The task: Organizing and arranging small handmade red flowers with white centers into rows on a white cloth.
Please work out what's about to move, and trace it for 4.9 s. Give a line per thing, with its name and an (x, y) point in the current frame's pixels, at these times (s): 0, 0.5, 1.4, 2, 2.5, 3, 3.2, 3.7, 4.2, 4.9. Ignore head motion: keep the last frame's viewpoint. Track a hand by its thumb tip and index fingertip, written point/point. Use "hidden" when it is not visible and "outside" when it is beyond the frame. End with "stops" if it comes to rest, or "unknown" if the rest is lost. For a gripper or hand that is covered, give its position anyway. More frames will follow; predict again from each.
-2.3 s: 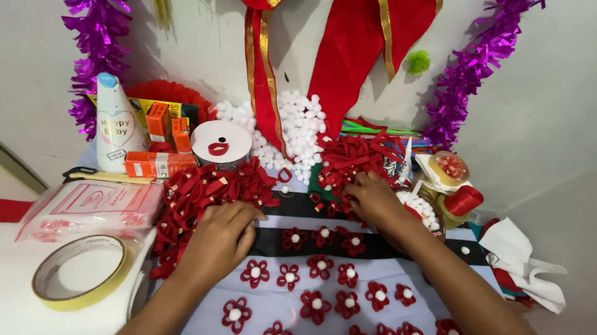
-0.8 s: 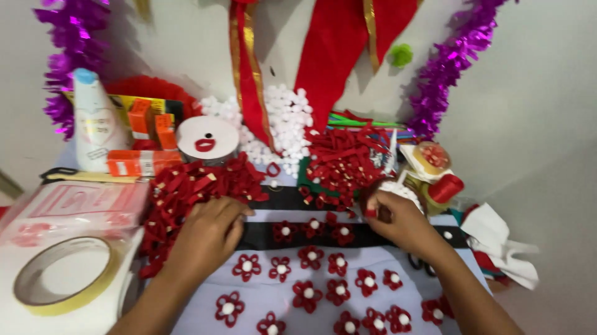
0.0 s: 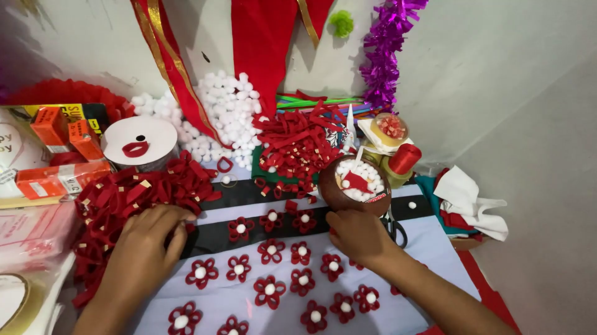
small red ribbon loop: hidden hidden hidden hidden hidden hidden hidden (289, 184) (291, 183) (346, 236)
right hand: (334, 230)/(339, 228) (339, 222)/(345, 226) (333, 232)/(336, 235) (331, 241)/(329, 238) (335, 233)/(331, 230) (351, 210)/(347, 206) (319, 197)/(321, 195) (292, 184)/(288, 185) (294, 182)/(291, 185) (349, 239)/(345, 239)

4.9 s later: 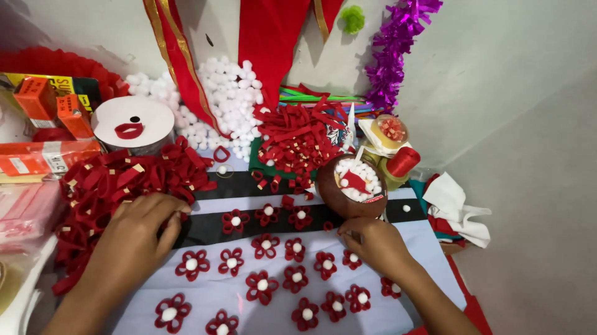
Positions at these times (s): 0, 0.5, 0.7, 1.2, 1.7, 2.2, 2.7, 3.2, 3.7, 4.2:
small red ribbon loop: hidden hidden hidden hidden hidden hidden hidden (263, 182) (264, 183) (298, 201)
right hand: (344, 236)/(339, 235) (340, 235)/(338, 237) (337, 237)/(338, 232) (370, 204)/(362, 199) (292, 184)/(274, 180) (290, 176)/(292, 175) (288, 168)/(293, 172) (267, 182)/(257, 178) (266, 189)/(263, 185) (295, 208)/(302, 204)

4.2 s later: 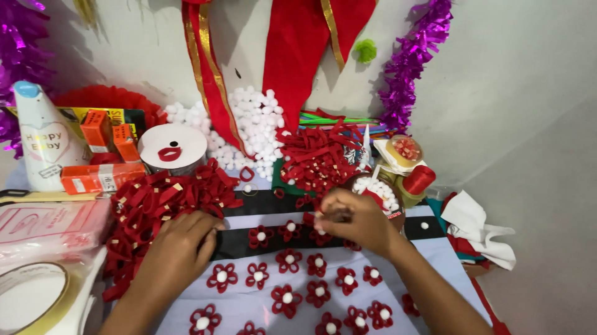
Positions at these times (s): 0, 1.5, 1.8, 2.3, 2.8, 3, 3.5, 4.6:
small red ribbon loop: (320, 218) (342, 252) stops
right hand: (318, 225)/(324, 221) (345, 255)/(341, 254) (347, 253)/(342, 252) (350, 249)/(350, 247) (358, 252)/(357, 249) (356, 250)/(358, 252) (349, 252)/(352, 251) (354, 205)/(352, 205)

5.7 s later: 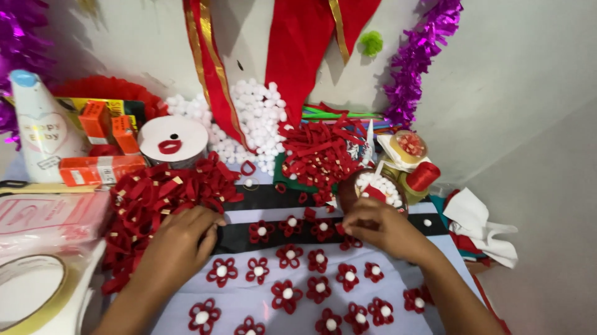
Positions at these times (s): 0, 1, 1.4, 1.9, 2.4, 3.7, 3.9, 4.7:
small red ribbon loop: (344, 228) (357, 245) stops
right hand: (347, 230)/(342, 231) (359, 256)/(355, 255) (367, 247)/(364, 244) (351, 214)/(349, 215) (321, 192)/(314, 194) (314, 201)/(312, 201) (304, 216)/(305, 217) (307, 239)/(300, 235)

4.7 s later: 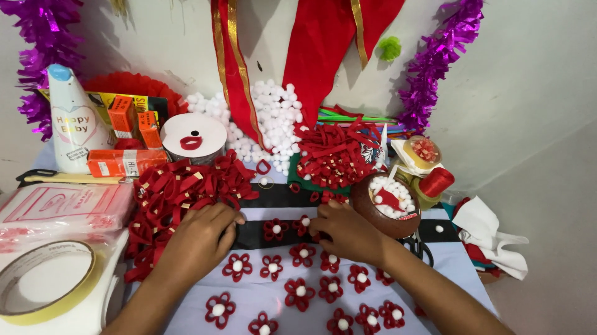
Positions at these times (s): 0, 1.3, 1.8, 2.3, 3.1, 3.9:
small red ribbon loop: hidden (346, 202) (346, 202) (442, 303) outside (399, 308)
left hand: (231, 225)/(242, 223) (230, 225)/(241, 221) (229, 225)/(241, 220) (227, 217)/(238, 206) outside/(405, 333) outside/(380, 312)
right hand: (320, 240)/(313, 236) (347, 203)/(350, 206) (348, 205)/(346, 201) (440, 303)/(443, 295) outside (404, 316)/(400, 315)

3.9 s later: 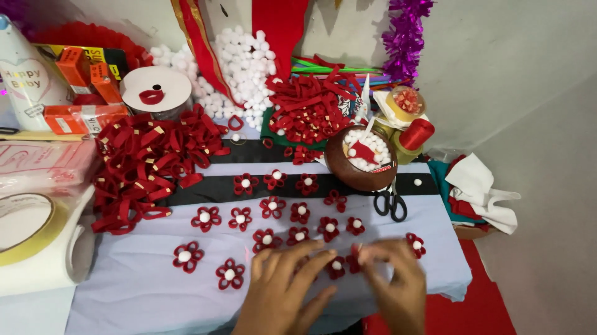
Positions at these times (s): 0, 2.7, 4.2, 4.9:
small red ribbon loop: (357, 251) (339, 209) stops
left hand: (334, 287)/(331, 252) (116, 285)/(124, 276) (127, 279)/(134, 266) (128, 287)/(136, 268)
right hand: (360, 258)/(358, 258) (344, 211)/(343, 207) (338, 209)/(337, 210) (335, 210)/(336, 214)

